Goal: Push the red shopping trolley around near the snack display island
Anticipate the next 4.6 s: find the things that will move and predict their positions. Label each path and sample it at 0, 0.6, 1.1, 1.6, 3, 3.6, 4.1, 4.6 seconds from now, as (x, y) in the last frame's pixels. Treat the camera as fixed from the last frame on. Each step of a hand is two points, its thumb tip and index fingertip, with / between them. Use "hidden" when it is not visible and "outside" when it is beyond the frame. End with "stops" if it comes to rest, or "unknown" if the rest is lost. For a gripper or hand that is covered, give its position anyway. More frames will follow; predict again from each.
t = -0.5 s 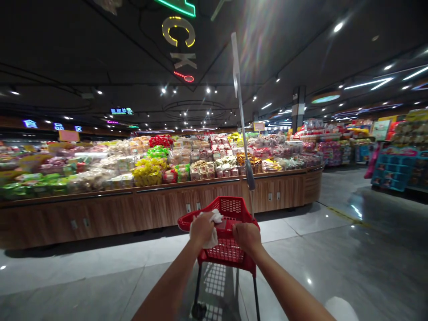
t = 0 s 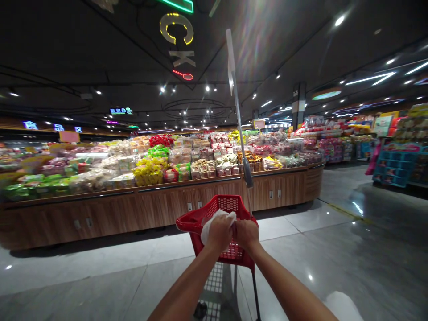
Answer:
white cleaning cloth: (214, 225) (203, 224) (209, 224) (212, 228) (195, 234) (219, 238) (214, 237) (235, 244)
left hand: (228, 225)/(233, 216) (207, 222)/(211, 215) (213, 212)/(213, 214) (224, 226)/(227, 218) (199, 222)/(199, 225) (223, 230)/(222, 229) (219, 224)/(222, 230) (233, 227)/(235, 236)
right hand: (233, 224)/(236, 230) (235, 223)/(237, 230) (234, 223)/(237, 229) (235, 223)/(238, 230) (238, 219)/(236, 219) (227, 221)/(225, 221) (247, 210)/(242, 217) (243, 224)/(243, 229)

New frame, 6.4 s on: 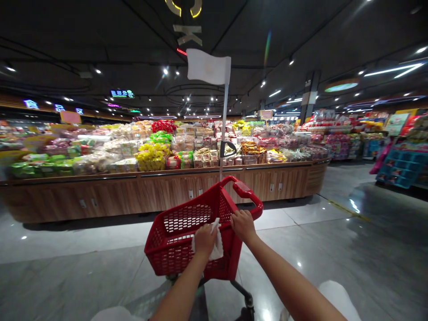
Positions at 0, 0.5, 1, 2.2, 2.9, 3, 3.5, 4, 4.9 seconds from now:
red shopping trolley: (201, 238) (202, 237) (201, 237) (217, 233) (218, 232) (218, 231) (220, 226) (221, 225) (235, 229)
white cleaning cloth: (215, 240) (190, 248) (226, 237) (194, 256) (187, 267) (188, 267) (213, 253) (185, 254) (215, 263)
left hand: (214, 227)/(212, 229) (191, 236)/(190, 240) (223, 223)/(222, 226) (194, 249)/(195, 243) (187, 260)/(192, 251) (185, 261)/(190, 254) (212, 251)/(216, 239) (185, 256)/(192, 247) (221, 260)/(216, 253)
right hand: (231, 217)/(233, 221) (233, 218)/(235, 223) (231, 219)/(233, 223) (238, 220)/(239, 222) (235, 237)/(229, 222) (233, 239)/(229, 222) (227, 250)/(221, 231) (218, 255)/(217, 236) (232, 257)/(233, 262)

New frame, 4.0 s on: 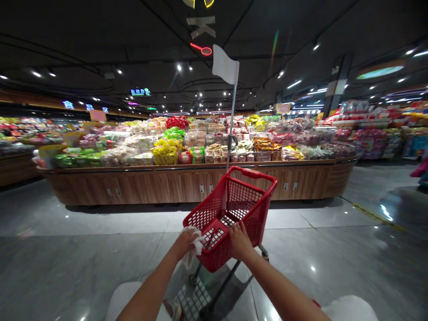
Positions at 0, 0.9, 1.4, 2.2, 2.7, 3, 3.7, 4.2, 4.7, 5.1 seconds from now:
red shopping trolley: (229, 220) (244, 225) (244, 223) (224, 225) (214, 230) (210, 230) (217, 228) (220, 227) (220, 225) (227, 227)
white cleaning cloth: (195, 243) (223, 255) (227, 252) (216, 243) (185, 227) (213, 244) (205, 232) (203, 228) (234, 240) (202, 224)
left hand: (195, 246)/(201, 238) (229, 254)/(224, 246) (228, 253)/(235, 247) (218, 245)/(222, 234) (188, 220)/(192, 218) (216, 239)/(219, 235) (206, 226)/(212, 221) (206, 222)/(209, 217) (237, 233)/(237, 229) (205, 219)/(206, 213)
right hand: (226, 249)/(226, 231) (240, 253)/(241, 257) (250, 246)/(253, 256) (239, 246)/(243, 255) (239, 252)/(244, 260) (236, 248)/(241, 255) (244, 241)/(247, 242) (244, 238)/(243, 235) (247, 234)/(243, 231) (257, 232)/(253, 228)

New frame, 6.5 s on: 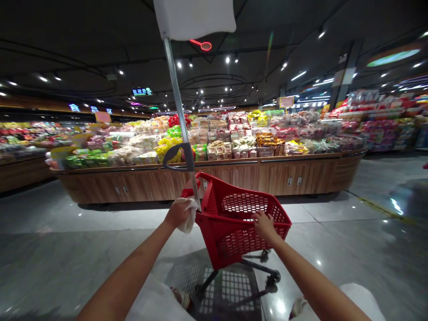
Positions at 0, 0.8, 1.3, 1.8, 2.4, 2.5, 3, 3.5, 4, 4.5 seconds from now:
red shopping trolley: (237, 225) (254, 220) (257, 220) (251, 216) (245, 213) (243, 212) (237, 212) (237, 212) (237, 214) (235, 217)
white cleaning cloth: (189, 216) (217, 210) (242, 216) (224, 206) (228, 211) (233, 209) (215, 210) (217, 205) (200, 207) (216, 209)
left hand: (187, 206)/(191, 202) (216, 208)/(224, 201) (243, 211)/(251, 205) (223, 198)/(228, 196) (229, 206)/(232, 197) (236, 204)/(239, 197) (216, 206)/(219, 200) (223, 196)/(221, 199) (207, 200)/(207, 200) (221, 206)/(223, 208)
right hand: (253, 218)/(250, 220) (262, 213)/(258, 219) (281, 202)/(282, 213) (252, 206)/(252, 197) (240, 202)/(241, 203) (241, 201)/(241, 203) (240, 203)/(240, 201) (239, 202)/(239, 199) (245, 203)/(239, 200) (258, 202)/(251, 200)

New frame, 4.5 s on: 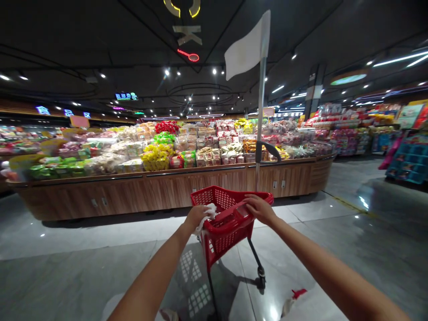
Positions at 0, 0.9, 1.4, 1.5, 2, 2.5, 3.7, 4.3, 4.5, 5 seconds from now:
red shopping trolley: (224, 223) (217, 234) (217, 232) (217, 232) (229, 221) (237, 221) (230, 224) (217, 219) (212, 221) (210, 220)
white cleaning cloth: (206, 217) (196, 240) (218, 240) (201, 242) (205, 252) (215, 253) (219, 260) (216, 257) (219, 252) (202, 258)
left hand: (211, 213)/(212, 215) (197, 230)/(203, 226) (218, 231)/(221, 225) (200, 234)/(204, 230) (204, 246)/(206, 239) (216, 249)/(219, 241) (217, 256)/(221, 250) (219, 247)/(220, 242) (229, 245)/(230, 241) (205, 249)/(207, 244)
right hand: (246, 206)/(239, 205) (262, 214)/(264, 223) (232, 229)/(233, 231) (237, 226)/(238, 230) (219, 235)/(217, 233) (244, 232)/(242, 239) (230, 218)/(232, 220) (243, 257)/(235, 234) (234, 255)/(227, 239) (225, 257)/(221, 240)

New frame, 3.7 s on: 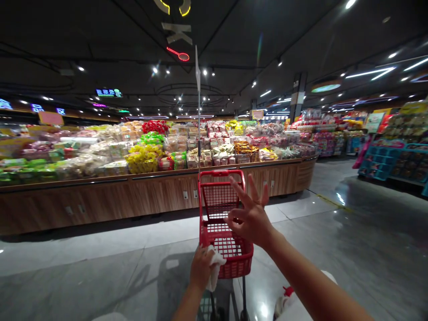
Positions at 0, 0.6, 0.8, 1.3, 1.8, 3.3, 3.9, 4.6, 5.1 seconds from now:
red shopping trolley: (225, 226) (211, 223) (206, 226) (204, 224) (207, 223) (206, 226) (209, 226) (215, 229) (211, 231)
white cleaning cloth: (214, 266) (210, 263) (214, 258) (196, 265) (194, 262) (193, 265) (192, 266) (217, 267) (193, 238)
left hand: (211, 262)/(215, 255) (214, 252)/(214, 247) (224, 249)/(225, 245) (199, 256)/(201, 250) (195, 259)/(202, 250) (197, 260)/(199, 252) (194, 264)/(198, 254) (219, 268)/(222, 259) (192, 235)/(195, 228)
right hand: (226, 221)/(229, 224) (239, 261)/(229, 238) (229, 259)/(222, 243) (220, 263)/(216, 245) (228, 257)/(222, 243) (224, 257)/(220, 244) (229, 255)/(223, 246) (230, 271)/(232, 268) (234, 254)/(238, 261)

